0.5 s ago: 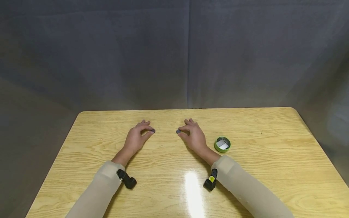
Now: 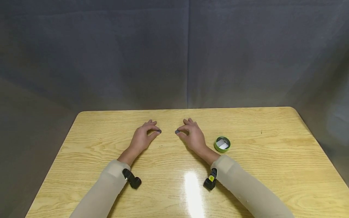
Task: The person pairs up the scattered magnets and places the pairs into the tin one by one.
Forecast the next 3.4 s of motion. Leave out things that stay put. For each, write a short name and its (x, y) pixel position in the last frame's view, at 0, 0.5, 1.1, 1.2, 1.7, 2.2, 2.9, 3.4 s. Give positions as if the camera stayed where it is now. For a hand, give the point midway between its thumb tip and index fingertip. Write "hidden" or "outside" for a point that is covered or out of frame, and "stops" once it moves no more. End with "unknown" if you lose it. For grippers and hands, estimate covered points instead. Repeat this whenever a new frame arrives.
small dark round magnet: (159, 131) (163, 132) (166, 133) stops
small dark round magnet: (177, 132) (170, 133) stops
right hand: (178, 131) (171, 133) (171, 132) (171, 132) (171, 132) (171, 132) (171, 130) (174, 128)

